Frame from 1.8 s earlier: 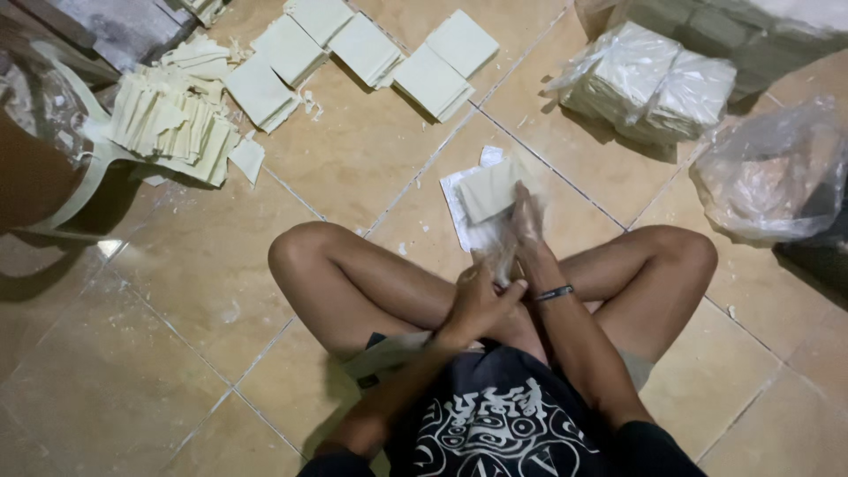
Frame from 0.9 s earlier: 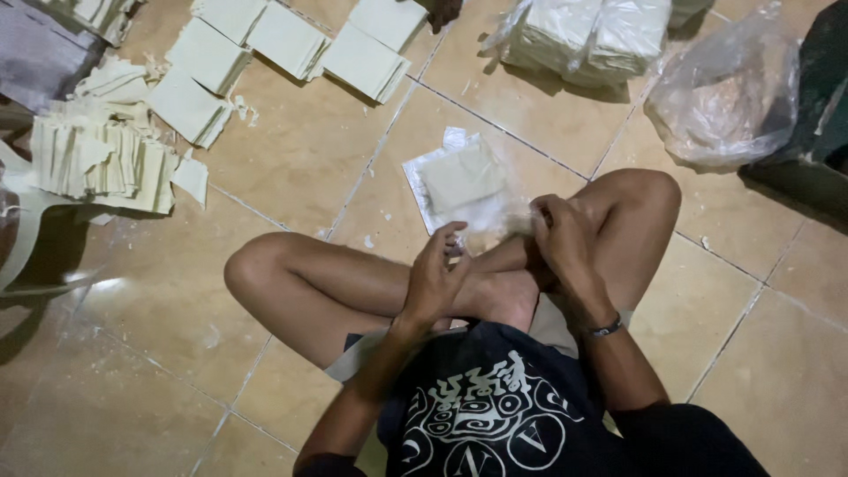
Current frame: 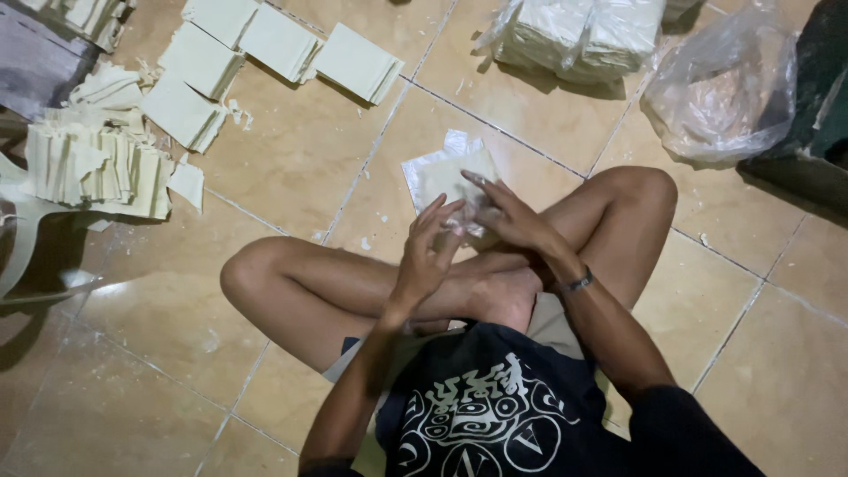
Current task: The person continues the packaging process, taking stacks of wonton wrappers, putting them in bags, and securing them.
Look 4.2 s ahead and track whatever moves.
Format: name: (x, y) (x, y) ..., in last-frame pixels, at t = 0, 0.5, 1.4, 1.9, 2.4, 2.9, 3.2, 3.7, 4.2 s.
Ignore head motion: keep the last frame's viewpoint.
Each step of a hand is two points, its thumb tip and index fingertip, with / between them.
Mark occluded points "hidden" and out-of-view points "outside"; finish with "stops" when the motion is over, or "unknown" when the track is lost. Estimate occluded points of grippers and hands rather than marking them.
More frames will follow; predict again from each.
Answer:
left hand: (464, 235)/(464, 244) (459, 181)/(466, 165) (470, 199)/(466, 185) (488, 200)/(481, 185) (472, 185)/(476, 185) (481, 199)/(486, 191) (484, 206)/(491, 202) (472, 200)/(476, 196) (460, 248)/(454, 255)
right hand: (470, 226)/(464, 183) (503, 192)/(490, 201) (485, 196)/(479, 190) (483, 196)/(491, 188) (489, 191)/(490, 189) (481, 209)/(485, 208) (482, 207)/(489, 192) (493, 194)/(488, 202) (502, 172)/(504, 175)

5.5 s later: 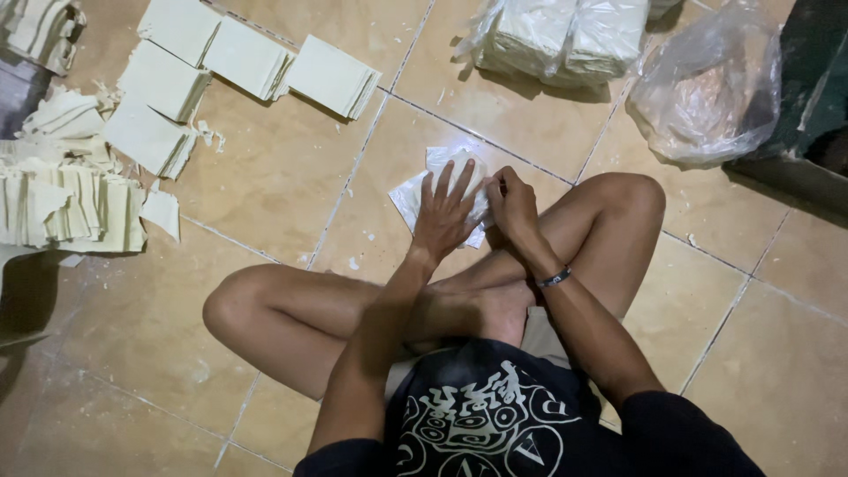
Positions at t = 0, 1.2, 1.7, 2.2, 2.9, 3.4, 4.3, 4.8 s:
wonton wrapper stack in clear bag: (460, 189) (452, 191) (451, 197) (444, 199) (445, 192) (439, 199) stops
left hand: (488, 216)/(488, 187) (465, 216)/(457, 170) (473, 224)/(454, 172) (466, 238)/(450, 178) (466, 241)/(454, 238) (456, 243)/(454, 244) (448, 251)/(444, 266) (457, 215)/(466, 200)
right hand: (490, 189)/(494, 195) (464, 169)/(456, 172) (461, 171)/(460, 177) (457, 190)/(452, 174) (467, 198)/(486, 198) (479, 193)/(485, 212) (479, 188)/(488, 193) (472, 210)/(484, 225)

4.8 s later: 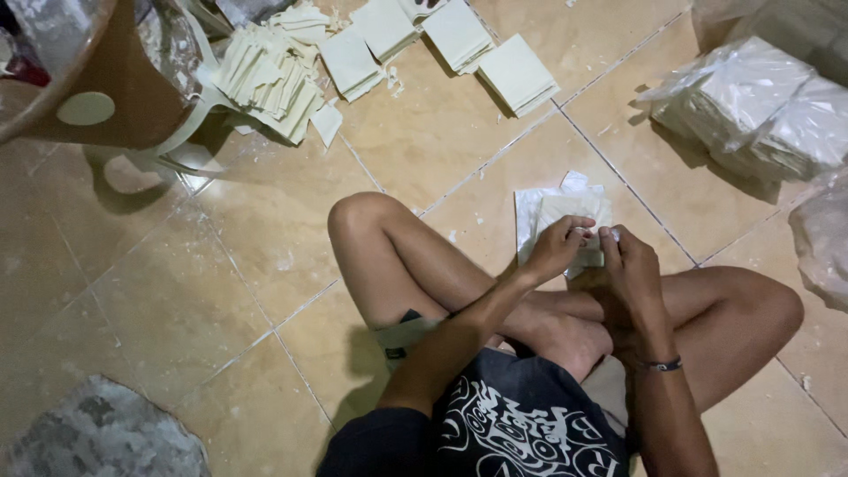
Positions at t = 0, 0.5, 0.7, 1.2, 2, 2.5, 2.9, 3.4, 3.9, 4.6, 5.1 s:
left hand: (580, 238)/(594, 229) (589, 246)/(595, 239) (596, 247)/(594, 243) (590, 237)/(590, 243) (593, 234)/(590, 235) (592, 237)/(592, 234) (589, 231)/(586, 234) (586, 235)/(589, 232) (589, 239)/(590, 236) (590, 268)/(596, 257) (615, 289)/(598, 269)
right hand: (604, 236)/(605, 256) (590, 221)/(595, 247) (599, 217)/(596, 232) (597, 235)/(599, 236) (599, 244)/(600, 245) (587, 259)/(587, 252) (589, 247)/(594, 244) (593, 251)/(591, 254) (589, 257)/(591, 249) (599, 237)/(590, 252) (587, 253)/(590, 257)

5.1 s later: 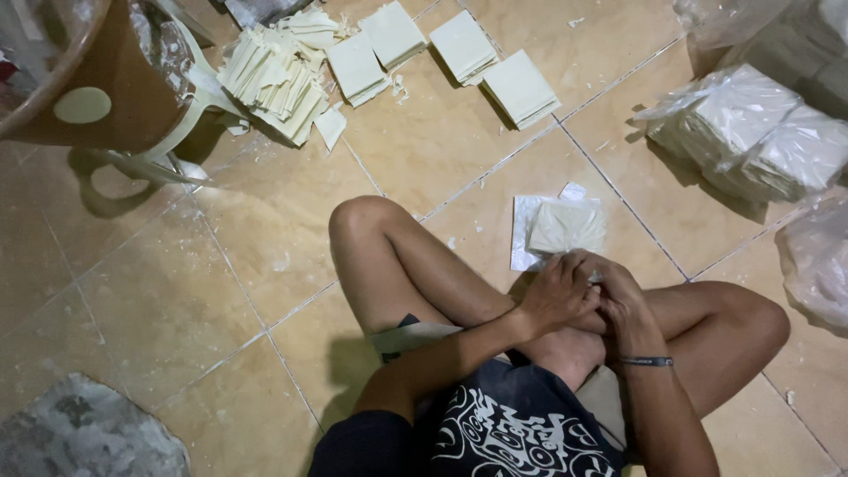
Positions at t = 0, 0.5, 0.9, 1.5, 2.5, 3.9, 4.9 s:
wonton wrapper stack in clear bag: (566, 227) (567, 224) (569, 226) (569, 228) (578, 226) (711, 138) (754, 105)
flat stack of plastic bags: (530, 231) (530, 231) (530, 231) (530, 231) (530, 231) (530, 231) (563, 211)
left hand: (612, 298)/(596, 279) (578, 262)/(577, 260) (580, 267)/(575, 260) (576, 266)/(568, 263) (582, 245)/(542, 229) (650, 168)/(632, 162) (552, 251)/(551, 244)
right hand: (583, 263)/(586, 268) (579, 261)/(580, 262) (577, 267)/(577, 262) (580, 265)/(585, 263) (591, 236)/(603, 244) (748, 149)/(713, 165) (554, 271)/(582, 255)

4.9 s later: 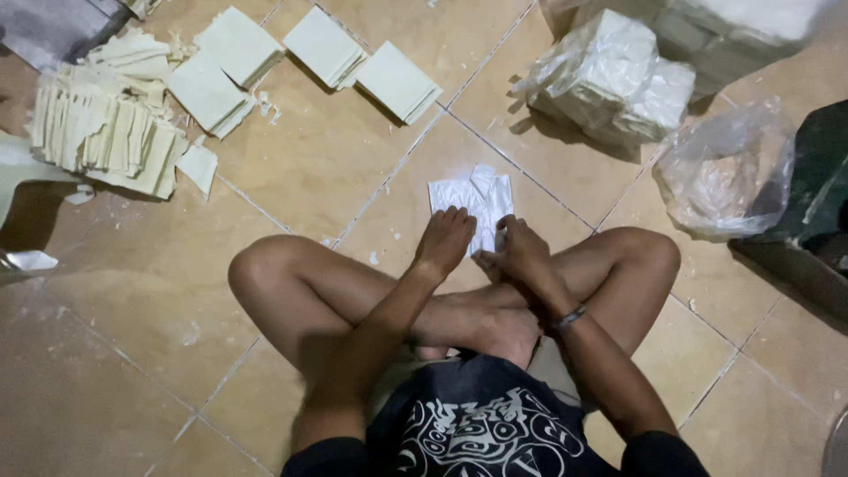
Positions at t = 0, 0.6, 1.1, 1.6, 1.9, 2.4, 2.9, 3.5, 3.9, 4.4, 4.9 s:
flat stack of plastic bags: (470, 207) (488, 210) (482, 213) (483, 219) (491, 210) (509, 223) stops
single clear plastic bag: hidden hidden (483, 206) (569, 168) (695, 188) (526, 223) (503, 247) (494, 254) (489, 237) (489, 246) (495, 238)
left hand: (472, 241)/(470, 234) (450, 247)/(451, 228) (456, 229)/(451, 230) (465, 250)/(455, 216) (466, 242)/(458, 209) (523, 231)/(528, 229) (497, 254)/(480, 252) (507, 231)/(496, 269) (509, 225)/(487, 271) (507, 233)/(496, 256) (493, 228)/(495, 232)
right hand: (479, 261)/(500, 237) (567, 216)/(569, 218) (476, 247)/(472, 221) (597, 189)/(582, 190) (733, 192)/(724, 188) (574, 210)/(560, 219) (506, 239)/(543, 194) (500, 234)/(499, 245) (494, 247)/(495, 234) (498, 238)/(499, 239) (520, 224)/(514, 229)

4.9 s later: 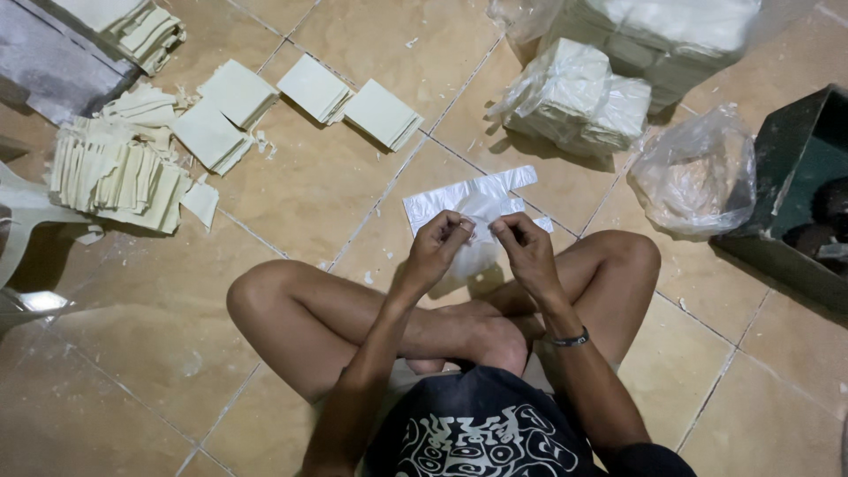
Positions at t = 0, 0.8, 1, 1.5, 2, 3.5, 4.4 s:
single clear plastic bag: (474, 241) (463, 265) (462, 263) (473, 253) (481, 256) (481, 249) (473, 246)
left hand: (471, 231)/(474, 235) (477, 241)/(466, 257) (482, 245)/(474, 250) (472, 241)/(473, 254) (479, 244)/(480, 271) (478, 245)/(477, 239) (476, 249)/(471, 255)
right hand: (496, 227)/(492, 233) (476, 254)/(475, 247) (478, 251)/(491, 250) (476, 248)/(476, 250) (492, 235)/(485, 252) (483, 258)/(505, 261) (490, 243)/(488, 246)

